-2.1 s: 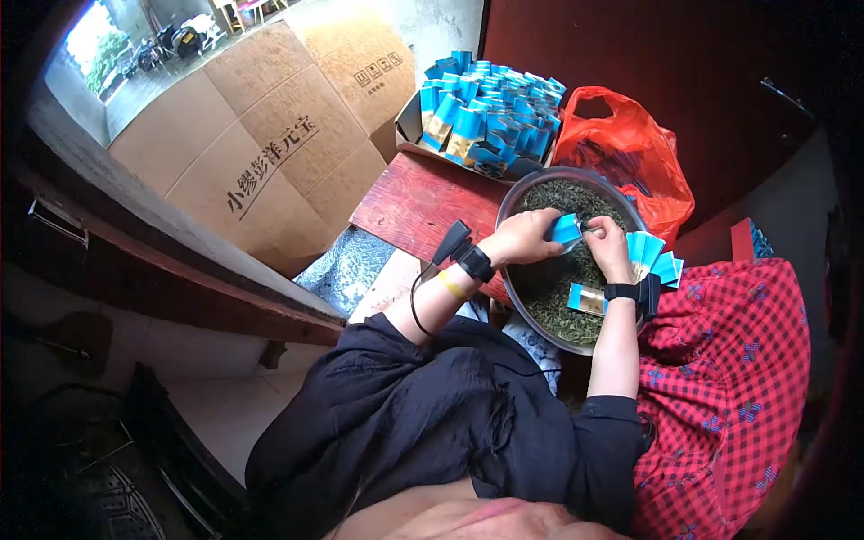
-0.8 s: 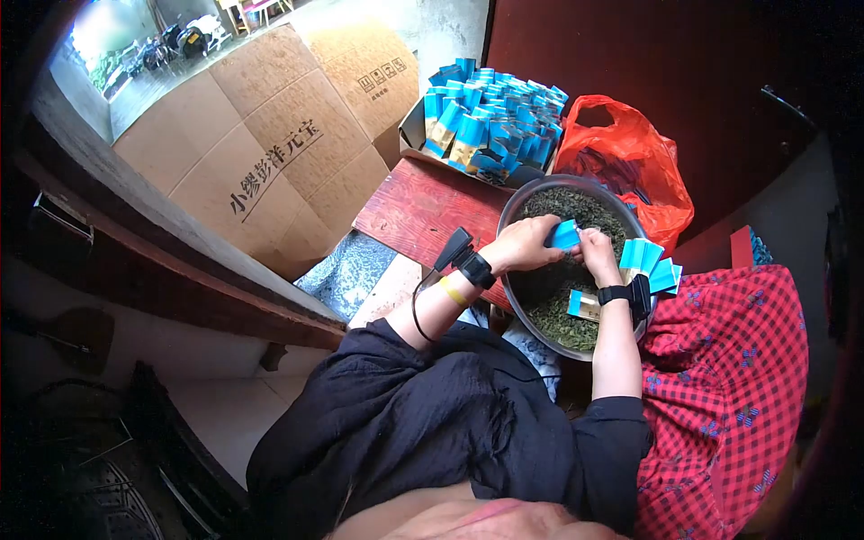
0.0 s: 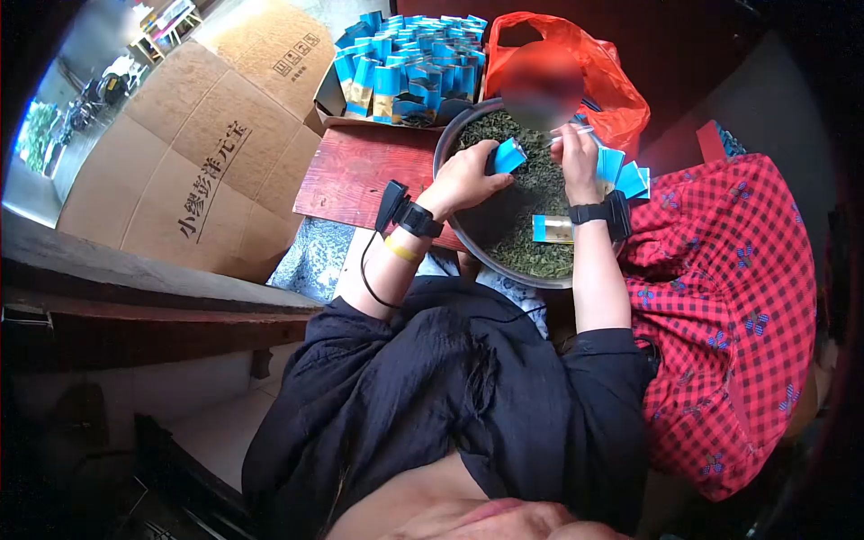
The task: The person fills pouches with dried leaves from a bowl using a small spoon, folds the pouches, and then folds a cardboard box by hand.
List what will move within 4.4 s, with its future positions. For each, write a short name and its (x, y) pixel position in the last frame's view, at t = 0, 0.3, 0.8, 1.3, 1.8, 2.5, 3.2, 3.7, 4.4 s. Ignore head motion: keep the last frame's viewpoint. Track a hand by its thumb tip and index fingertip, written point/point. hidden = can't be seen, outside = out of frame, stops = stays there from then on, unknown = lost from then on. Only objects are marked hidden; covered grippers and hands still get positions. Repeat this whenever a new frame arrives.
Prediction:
small clear plastic spoon: (564, 131) (530, 141) (547, 138) (563, 136) (531, 157) (563, 137) (540, 158) (526, 183) (526, 183)
left hand: (508, 179)/(494, 146) (508, 178)/(493, 144) (506, 176)/(494, 142) (506, 175)/(494, 141) (506, 175)/(493, 141) (505, 175)/(492, 141) (504, 174)/(494, 147) (500, 157)/(495, 142) (495, 152)/(496, 149)
right hand: (564, 122)/(553, 131) (528, 135)/(530, 136) (521, 163)/(519, 165) (564, 121)/(554, 128) (543, 138)/(547, 143) (569, 122)/(556, 128) (539, 133)/(546, 137) (517, 151)/(516, 142) (506, 169)/(507, 156)

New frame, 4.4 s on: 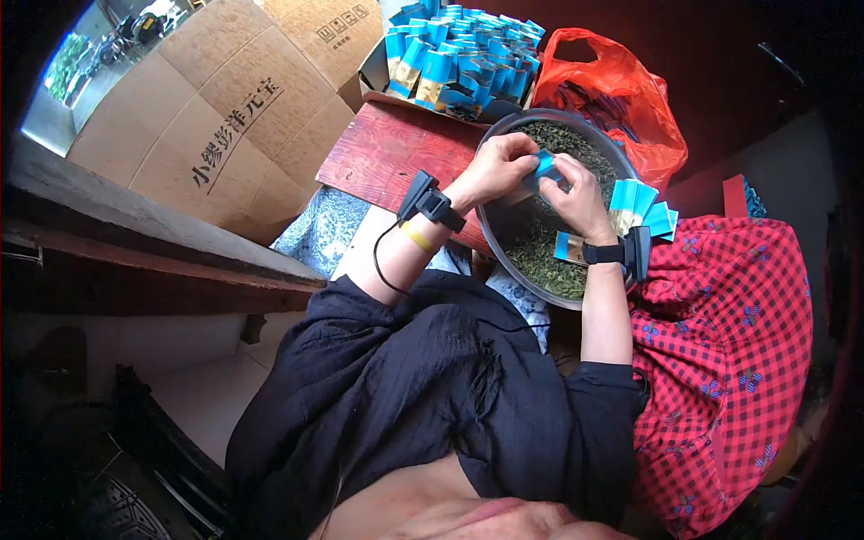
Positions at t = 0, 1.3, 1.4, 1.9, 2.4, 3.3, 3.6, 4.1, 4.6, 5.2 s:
large flattened cardboard box with printed characters: (227, 115) (227, 115) (227, 115) (229, 107) (230, 97) (246, 72) (227, 76) (223, 76) (220, 77) (228, 77)
left hand: (537, 161)/(539, 159) (293, 33)/(277, 23) (239, 40)/(224, 39) (127, 86)/(111, 85) (121, 73)/(112, 93) (134, 47)/(125, 75) (142, 45)/(132, 65) (137, 53)/(136, 63) (143, 47)/(141, 57) (136, 61)/(137, 59)
right hand: (546, 181)/(549, 169) (564, 166)/(562, 154) (567, 168)/(566, 159) (600, 171)/(600, 167) (613, 164)/(615, 161) (612, 132)/(609, 126) (463, 9)/(455, 3) (225, 9)/outside (189, 26)/(178, 16) (203, 27)/(192, 16)

